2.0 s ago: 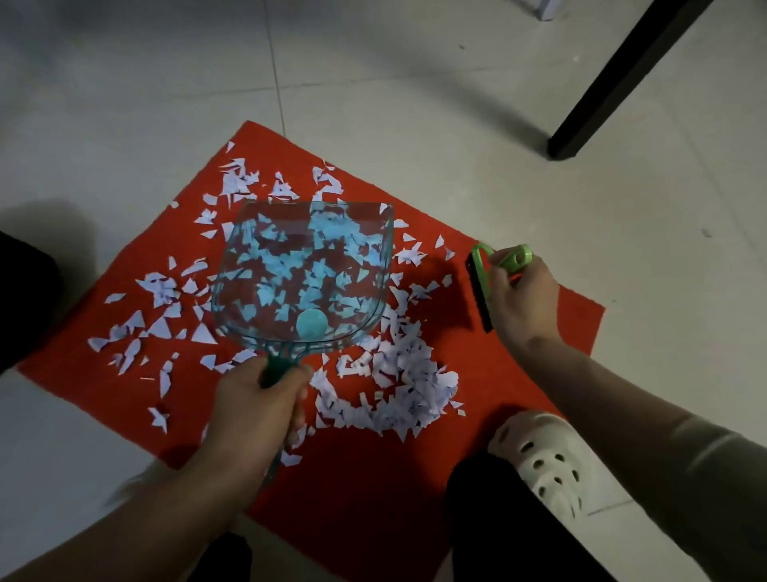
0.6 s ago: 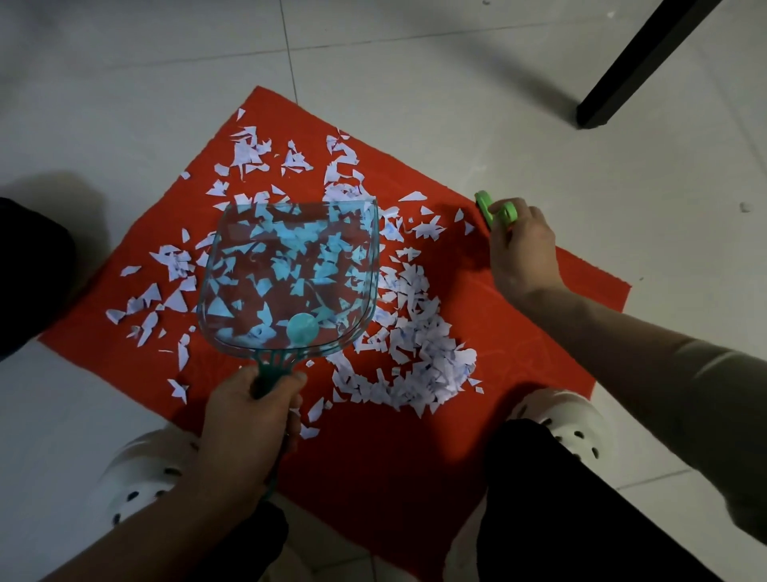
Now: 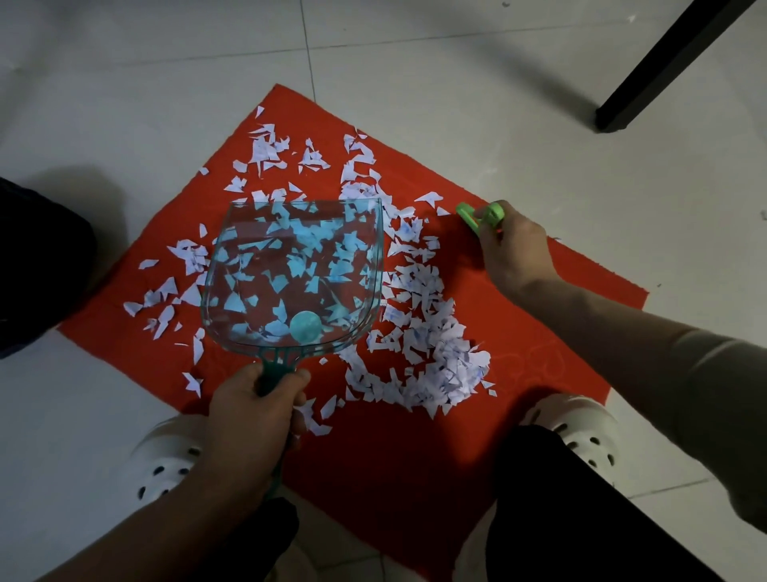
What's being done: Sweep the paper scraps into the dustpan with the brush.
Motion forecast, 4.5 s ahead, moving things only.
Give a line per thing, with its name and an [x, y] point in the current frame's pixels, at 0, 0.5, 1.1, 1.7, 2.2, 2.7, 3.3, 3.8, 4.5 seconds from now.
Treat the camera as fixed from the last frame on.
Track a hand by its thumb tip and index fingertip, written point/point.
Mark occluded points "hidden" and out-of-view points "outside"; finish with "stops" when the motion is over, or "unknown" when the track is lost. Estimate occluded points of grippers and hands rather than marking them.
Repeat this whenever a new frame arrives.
translucent teal dustpan: [295, 280] [278, 281] [275, 288] [269, 287] [263, 288] [259, 289] stops
small green hand brush: [476, 220] [449, 239] [453, 210] [448, 193] [440, 195] [427, 217] [410, 257] [394, 243] [407, 240]
white paper scraps: [415, 326] [408, 328] [405, 329] [404, 329] [401, 329] [399, 329] stops
left hand: [304, 369]/[300, 386] [286, 369]/[288, 379] [285, 376]/[283, 394] [280, 372]/[282, 388] [275, 372]/[277, 387] stops
right hand: [487, 216]/[482, 214] [459, 236]/[451, 230] [464, 208]/[461, 204] [460, 192]/[454, 184] [453, 191]/[446, 184] [440, 215]/[429, 207] [423, 257]/[409, 253] [407, 240]/[396, 237] [421, 235]/[406, 231]

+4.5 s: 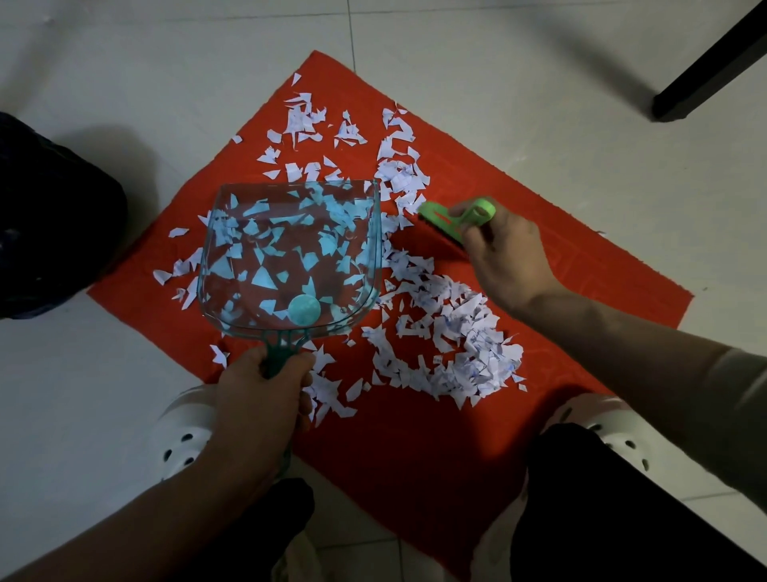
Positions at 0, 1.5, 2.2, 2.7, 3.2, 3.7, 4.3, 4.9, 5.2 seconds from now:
translucent teal dustpan: [294, 262] [271, 244] [272, 235] [272, 226] [269, 217] [268, 203] [265, 186] [264, 182] [258, 176]
small green hand brush: [453, 223] [423, 184] [424, 169] [415, 163] [417, 155] [414, 131] [397, 142] [397, 98] [399, 100]
white paper scraps: [436, 317] [428, 304] [428, 299] [427, 296] [423, 293] [424, 294] [420, 282] [422, 290] [418, 281]
left hand: [306, 350]/[308, 364] [286, 327]/[290, 333] [288, 316]/[289, 323] [288, 310]/[290, 314] [286, 301]/[289, 309] [286, 286]/[289, 292] [287, 269]/[290, 275] [285, 264]/[287, 268] [280, 256]/[283, 261]
right hand: [469, 218]/[451, 213] [439, 174]/[424, 176] [444, 154]/[424, 158] [431, 155]/[415, 155] [432, 150]/[412, 149] [431, 132]/[418, 129] [416, 134]/[397, 139] [410, 100]/[399, 94] [412, 94]/[401, 97]

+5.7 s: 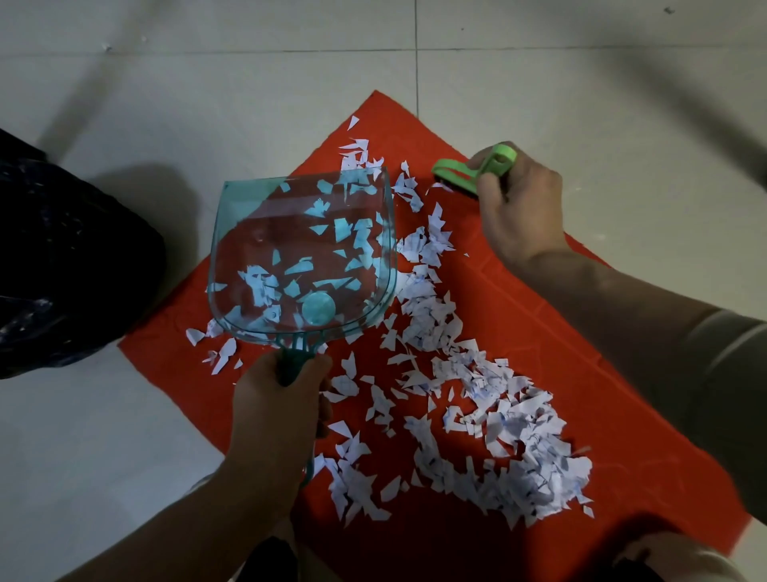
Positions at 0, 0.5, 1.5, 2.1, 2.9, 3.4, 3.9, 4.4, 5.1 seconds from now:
translucent teal dustpan: [304, 258] [300, 261] [306, 265] [303, 268] [304, 269] [296, 270] [290, 272] [286, 272] [282, 268]
small green hand brush: [469, 174] [458, 184] [468, 199] [482, 193] [448, 259] [434, 277] [429, 284] [436, 277] [446, 208]
left hand: [324, 354]/[326, 358] [321, 357]/[323, 361] [325, 363]/[326, 368] [323, 365]/[323, 370] [325, 367]/[324, 369] [318, 367]/[321, 376] [314, 369]/[315, 378] [311, 370]/[312, 381] [308, 366]/[311, 374]
right hand: [490, 170]/[471, 167] [480, 181]/[456, 179] [488, 199]/[464, 195] [498, 198]/[481, 188] [470, 240]/[445, 250] [450, 260]/[427, 270] [444, 269]/[422, 271] [452, 265]/[430, 261] [462, 205]/[445, 197]

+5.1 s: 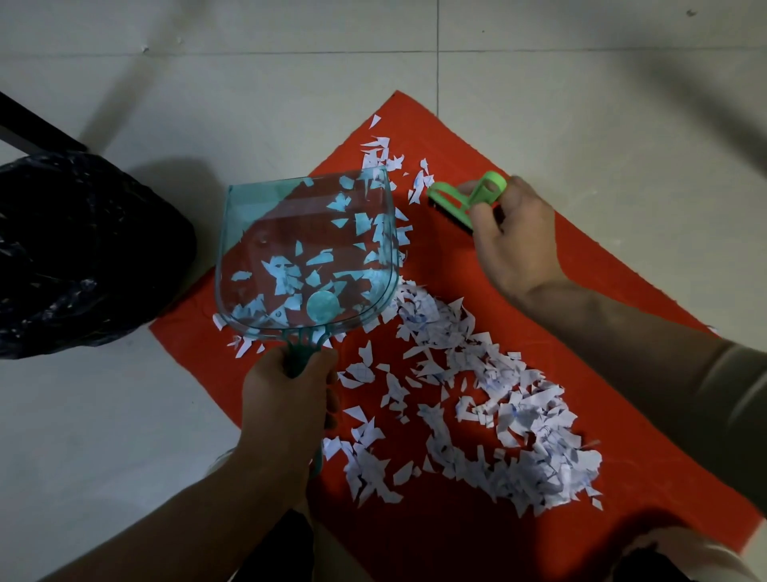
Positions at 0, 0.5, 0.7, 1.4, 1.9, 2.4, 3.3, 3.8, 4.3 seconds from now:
translucent teal dustpan: [308, 256] [291, 249] [281, 250] [280, 256] [268, 245] [246, 240] [231, 239] [224, 242] [222, 244]
small green hand brush: [464, 203] [439, 154] [439, 180] [425, 180] [415, 158] [396, 178] [388, 133] [374, 119] [366, 145]
white paper scraps: [487, 374] [478, 369] [475, 369] [475, 371] [464, 364] [453, 355] [448, 352] [457, 353] [455, 353]
left hand: [330, 348]/[333, 356] [314, 340]/[319, 349] [308, 342]/[311, 350] [306, 346]/[310, 355] [298, 334]/[302, 343] [281, 322]/[287, 332] [266, 324]/[270, 333] [257, 327]/[263, 339] [256, 326]/[264, 340]
right hand: [480, 199]/[464, 193] [452, 149]/[440, 146] [462, 159]/[436, 165] [445, 182]/[420, 178] [436, 155]/[415, 149] [416, 157]/[396, 168] [409, 126]/[390, 131] [386, 108]/[376, 112] [381, 134]/[366, 138]

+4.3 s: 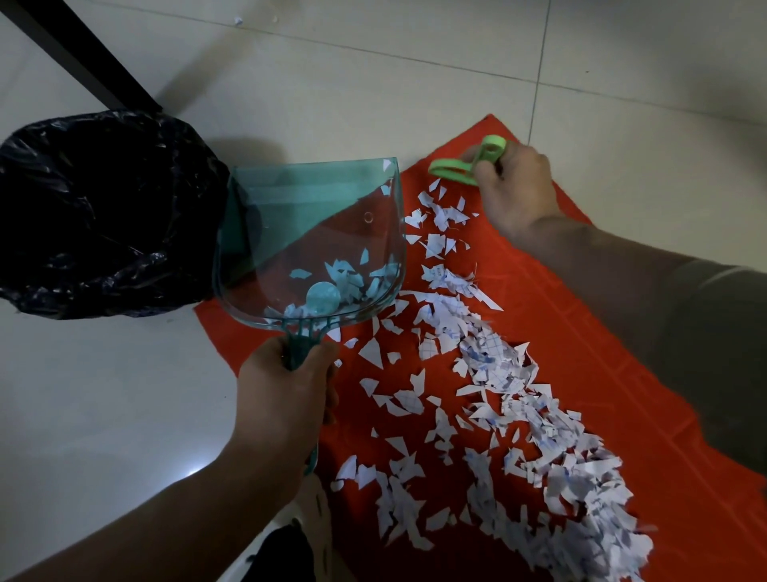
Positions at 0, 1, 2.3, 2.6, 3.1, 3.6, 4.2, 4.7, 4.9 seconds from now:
translucent teal dustpan: [310, 245] [303, 249] [282, 244] [292, 247] [296, 249] [293, 249] [315, 260] [318, 312] [312, 344]
small green hand brush: [465, 167] [457, 150] [423, 203] [445, 185] [437, 196] [439, 226] [468, 265] [502, 273] [529, 300]
white paper scraps: [518, 402] [517, 403] [511, 404] [516, 409] [518, 411] [517, 410] [524, 415] [533, 424] [538, 437]
left hand: [328, 339]/[332, 355] [322, 343]/[327, 359] [306, 338]/[313, 352] [317, 343]/[324, 357] [319, 347]/[326, 361] [315, 346]/[320, 360] [333, 359]/[338, 378] [337, 411]/[344, 429] [333, 445]/[343, 463]
right hand: [486, 159]/[465, 159] [474, 152]/[455, 143] [436, 166]/[419, 183] [467, 178]/[440, 177] [454, 193]/[428, 186] [454, 192]/[436, 205] [481, 253]/[460, 251] [522, 263]/[493, 260] [553, 276]/[520, 277]

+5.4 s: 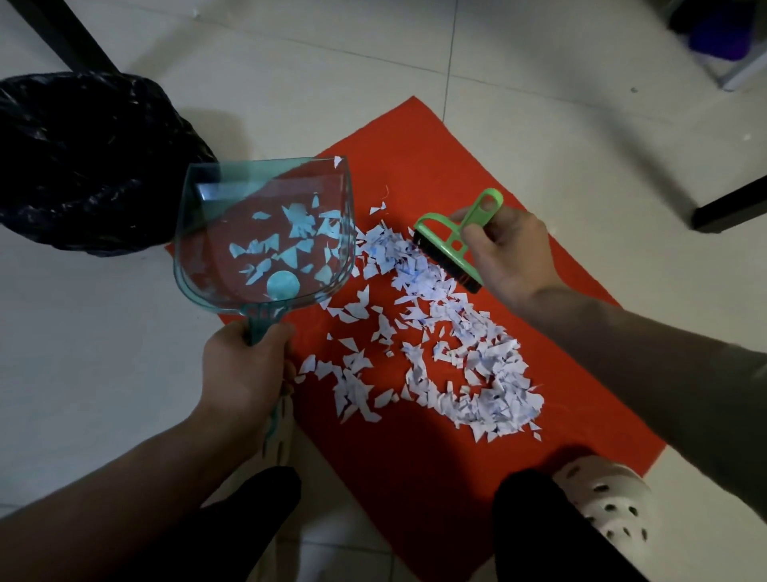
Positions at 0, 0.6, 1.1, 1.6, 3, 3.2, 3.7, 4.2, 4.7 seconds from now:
translucent teal dustpan: [266, 236] [228, 252] [240, 276] [244, 278] [229, 275] [224, 275] [213, 274] [195, 272] [180, 272]
small green hand brush: [453, 244] [393, 314] [330, 396] [372, 366] [360, 362] [364, 344] [353, 332] [303, 349] [298, 342]
white paper scraps: [455, 322] [455, 322] [433, 312] [435, 311] [432, 305] [432, 303] [427, 298] [423, 302] [422, 303]
left hand: [285, 319]/[292, 332] [247, 336]/[251, 359] [251, 363]/[248, 387] [253, 364]/[250, 384] [241, 359]/[239, 384] [239, 358]/[237, 381] [229, 359]/[231, 382] [220, 357]/[224, 376] [211, 358]/[216, 378]
right hand: [469, 218]/[450, 218] [412, 298]/[400, 301] [338, 384]/[329, 384] [378, 354]/[370, 355] [367, 348]/[358, 350] [376, 331]/[364, 332] [361, 317]/[350, 320] [308, 331]/[301, 334] [306, 325]/[297, 326]

